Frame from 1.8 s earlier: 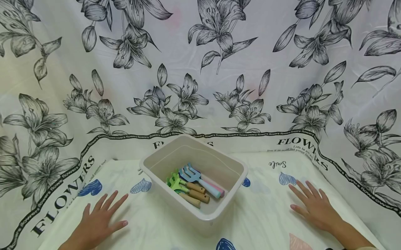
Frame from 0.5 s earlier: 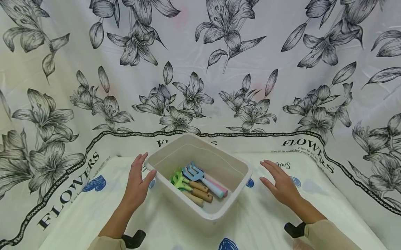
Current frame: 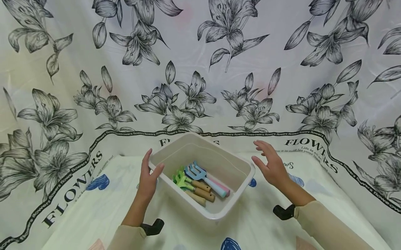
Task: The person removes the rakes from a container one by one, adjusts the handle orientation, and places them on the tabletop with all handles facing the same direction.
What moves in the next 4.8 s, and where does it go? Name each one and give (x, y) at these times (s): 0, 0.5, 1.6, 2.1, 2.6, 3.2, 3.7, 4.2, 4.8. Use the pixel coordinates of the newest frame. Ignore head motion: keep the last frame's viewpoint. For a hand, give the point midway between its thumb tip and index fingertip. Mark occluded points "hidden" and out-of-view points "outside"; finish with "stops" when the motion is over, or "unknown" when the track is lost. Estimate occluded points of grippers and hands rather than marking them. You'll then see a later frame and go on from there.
light blue toy rake: (206, 181) (206, 181) (206, 181) (206, 181) (206, 181) (205, 182) (198, 178) (198, 171) (206, 147)
right hand: (249, 151) (227, 138) (190, 153) (187, 168) (194, 181) (190, 186) (186, 178) (187, 168) (201, 145)

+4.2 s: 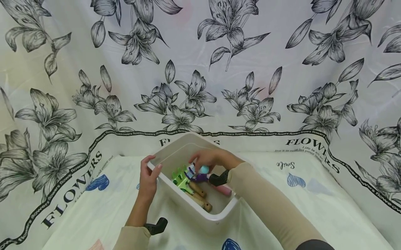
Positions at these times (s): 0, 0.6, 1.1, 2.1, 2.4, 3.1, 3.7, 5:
light blue toy rake: (199, 172) (206, 147) (226, 139) (254, 162) (256, 168) (258, 169) (254, 166) (254, 166)
right hand: (187, 168) (201, 145) (223, 139) (250, 162) (253, 170) (257, 173) (258, 170) (216, 123)

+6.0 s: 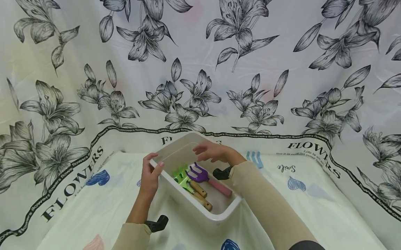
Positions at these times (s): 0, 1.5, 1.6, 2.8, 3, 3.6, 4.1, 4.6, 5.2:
purple rake with pink handle: (209, 180) (204, 182) (204, 182) (200, 164) (203, 155) (225, 149) (249, 147) (266, 155) (275, 167)
right hand: (190, 157) (194, 184) (193, 183) (194, 166) (198, 158) (219, 156) (242, 152) (259, 159) (270, 171)

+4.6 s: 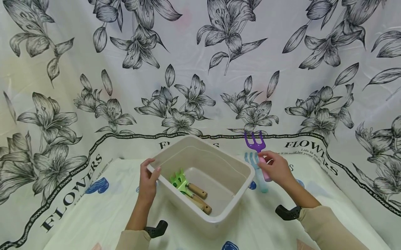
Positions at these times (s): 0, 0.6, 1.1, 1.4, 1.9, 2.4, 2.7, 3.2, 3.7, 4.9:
purple rake with pink handle: (260, 155) (271, 167) (276, 172) (275, 171) stops
right hand: (255, 159) (267, 171) (273, 178) (274, 177) (275, 172) (264, 148) (250, 134) (219, 130) (196, 136) (183, 184)

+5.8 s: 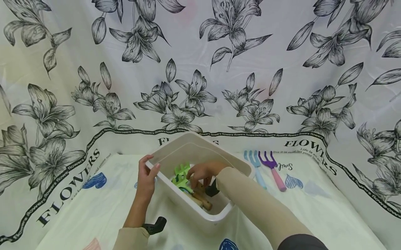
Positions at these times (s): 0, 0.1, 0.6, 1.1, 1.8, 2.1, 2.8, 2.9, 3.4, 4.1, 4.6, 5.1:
light green rake with wooden handle: (190, 176) (190, 175) (193, 166) (195, 156) (204, 140) (216, 134) (251, 145) (254, 148) (274, 157) (291, 167) stops
right hand: (185, 185) (185, 184) (188, 163) (190, 150) (212, 131) (229, 129) (259, 147) (262, 149) (281, 158) (293, 171) (300, 180) (301, 180)

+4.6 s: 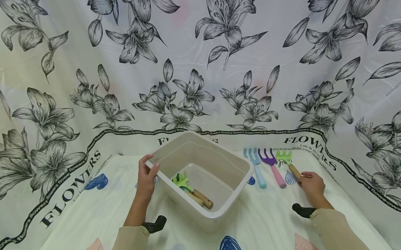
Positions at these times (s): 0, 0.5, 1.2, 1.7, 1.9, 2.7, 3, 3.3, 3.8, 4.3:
right hand: (299, 177) (301, 176) (268, 141) (229, 122) (215, 122) (177, 149) (175, 167) (179, 181) (185, 194) (186, 189)

